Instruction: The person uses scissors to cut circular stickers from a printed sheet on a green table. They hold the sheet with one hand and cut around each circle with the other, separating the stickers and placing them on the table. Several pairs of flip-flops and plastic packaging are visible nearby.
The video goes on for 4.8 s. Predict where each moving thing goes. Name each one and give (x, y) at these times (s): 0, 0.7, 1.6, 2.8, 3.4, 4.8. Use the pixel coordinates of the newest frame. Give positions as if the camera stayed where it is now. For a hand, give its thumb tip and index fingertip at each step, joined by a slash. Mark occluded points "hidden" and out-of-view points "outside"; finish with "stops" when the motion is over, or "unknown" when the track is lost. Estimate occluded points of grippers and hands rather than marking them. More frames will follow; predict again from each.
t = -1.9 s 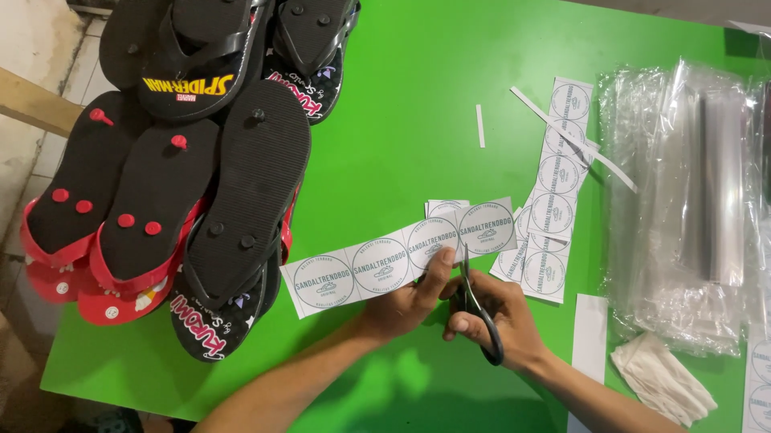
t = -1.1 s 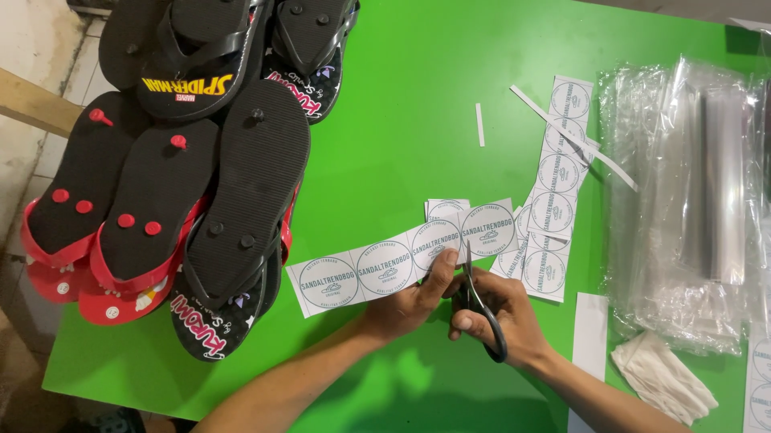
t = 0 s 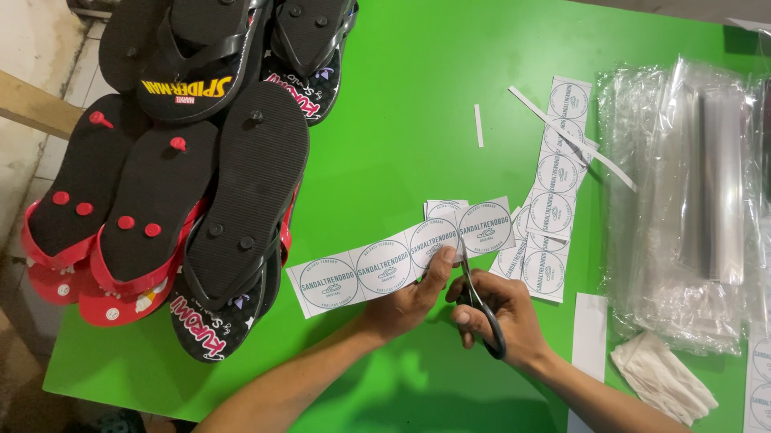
strip of round printed stickers: (405, 255) (404, 254) (404, 255) (414, 261) (422, 265) (420, 266)
left hand: (451, 256)/(464, 253) (450, 254)/(464, 240) (441, 249)/(446, 280) (447, 253)/(450, 281) (453, 257)/(457, 283) (456, 258)/(463, 279)
right hand: (454, 314)/(450, 304) (449, 310)/(453, 309) (450, 306)/(454, 308) (453, 302)/(458, 302) (457, 299)/(460, 297) (458, 295)/(462, 296)

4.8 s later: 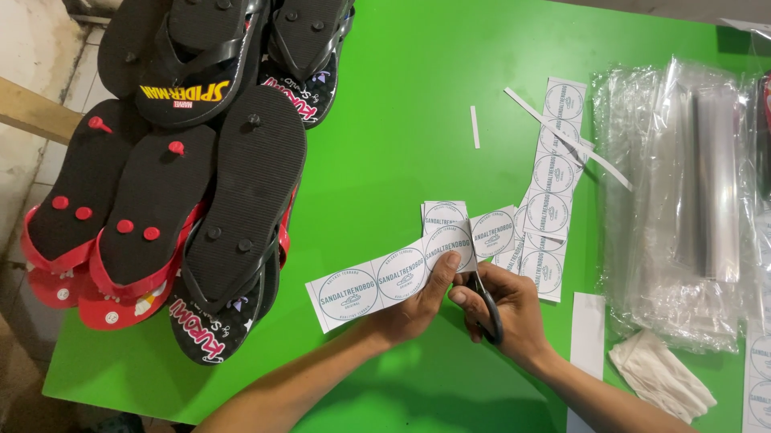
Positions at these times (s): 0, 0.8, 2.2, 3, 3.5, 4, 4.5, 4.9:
black-handled scissors: (482, 290) (473, 278) (465, 295) stops
strip of round printed stickers: (417, 267) (393, 267) (391, 226) (425, 245) stops
left hand: (452, 259)/(459, 279) (454, 248)/(458, 274) (410, 227)/(425, 219) (444, 250)/(465, 243) (446, 253)/(463, 257) (446, 254)/(444, 277) (447, 252)/(469, 244) (448, 254)/(469, 229)
right hand: (454, 296)/(459, 297) (448, 284)/(451, 285) (443, 313)/(443, 300) (445, 314)/(449, 301) (448, 316)/(444, 300) (447, 313)/(444, 300) (447, 312)/(444, 302) (446, 311)/(449, 306)

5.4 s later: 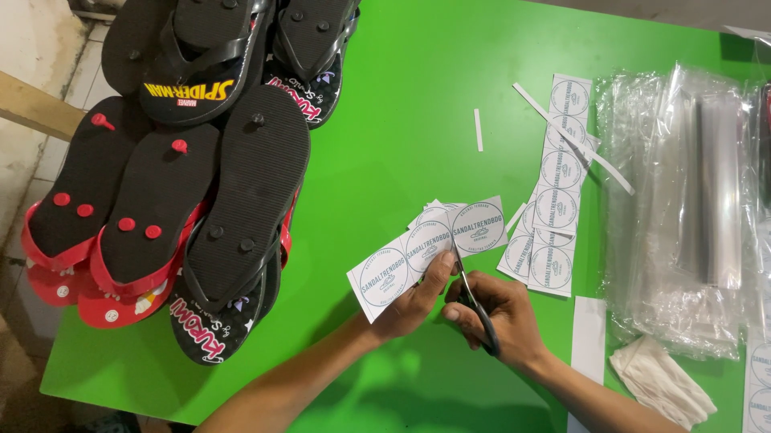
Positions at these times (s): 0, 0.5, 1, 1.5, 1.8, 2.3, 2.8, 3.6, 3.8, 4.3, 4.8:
left hand: (451, 257)/(472, 235) (442, 247)/(449, 267) (451, 258)/(457, 264) (450, 256)/(463, 253) (450, 255)/(465, 249) (449, 251)/(463, 258) (459, 259)/(475, 250) stops

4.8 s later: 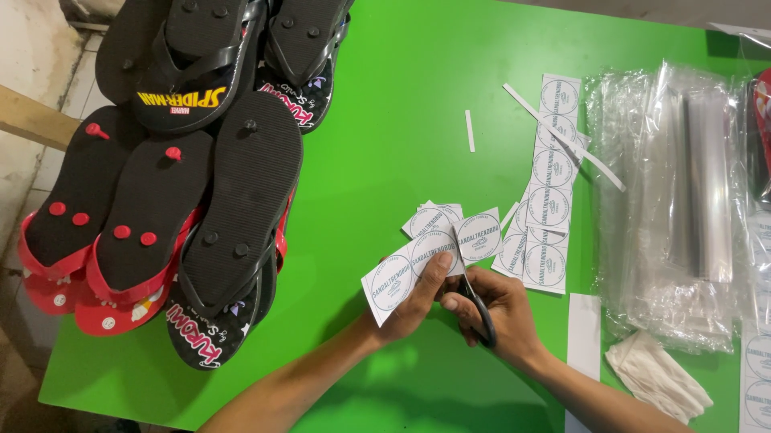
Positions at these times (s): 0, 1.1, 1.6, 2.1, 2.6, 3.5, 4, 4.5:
black-handled scissors: (471, 291) (468, 287) (466, 283) (483, 271) (512, 255) (458, 301) stops
strip of round printed stickers: (428, 256) (418, 261) (410, 267) (409, 265) (438, 242) (437, 234) (441, 239) (441, 239)
left hand: (448, 257)/(468, 251) (449, 256)/(464, 261) (446, 253)/(447, 273) (449, 235)/(459, 270) (439, 246)/(439, 282) (429, 255)/(434, 267) (431, 260)/(432, 277) (433, 261)/(432, 281)
right hand: (446, 302)/(448, 299) (444, 297)/(445, 297) (442, 294)/(440, 294) (452, 277)/(456, 272) (485, 255)/(483, 258) (436, 322)/(439, 310) stops

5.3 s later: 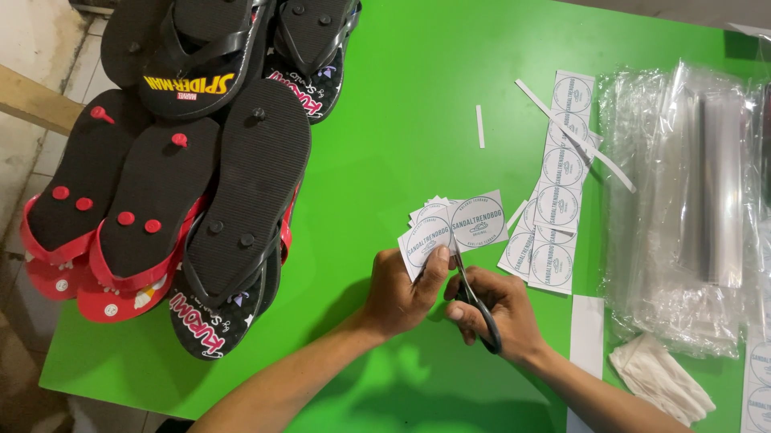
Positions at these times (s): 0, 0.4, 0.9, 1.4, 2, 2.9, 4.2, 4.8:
left hand: (443, 253)/(444, 270) (443, 253)/(446, 268) (441, 252)/(453, 250) (444, 250)/(457, 240) (440, 247)/(449, 254) (441, 248)/(449, 254) (447, 254)/(448, 271) (448, 272)/(443, 285)

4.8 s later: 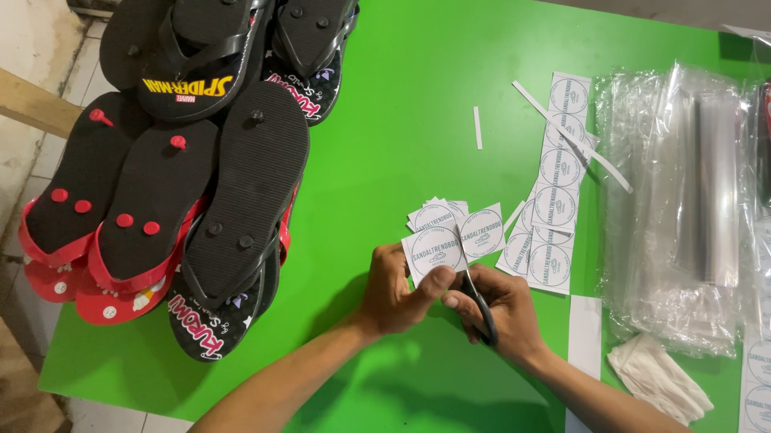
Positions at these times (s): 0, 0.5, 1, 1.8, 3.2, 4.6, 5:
black-handled scissors: (472, 289) (464, 291) (469, 292) (466, 288) (461, 282) (501, 253) (506, 251)
strip of round printed stickers: (455, 243) (447, 249) (450, 252) (448, 248) (442, 248) (444, 241) (451, 263)
left hand: (446, 272)/(440, 286) (439, 239)/(437, 249) (444, 245)/(436, 258) (441, 239)/(434, 252) (437, 236)/(431, 249) (454, 235)/(443, 256) (464, 267)/(454, 278)
right hand: (447, 301)/(452, 301) (440, 307)/(450, 310) (443, 305)/(450, 306) (440, 299)/(449, 303) (436, 295)/(452, 304) (471, 264)/(475, 262) (476, 258)/(478, 257)

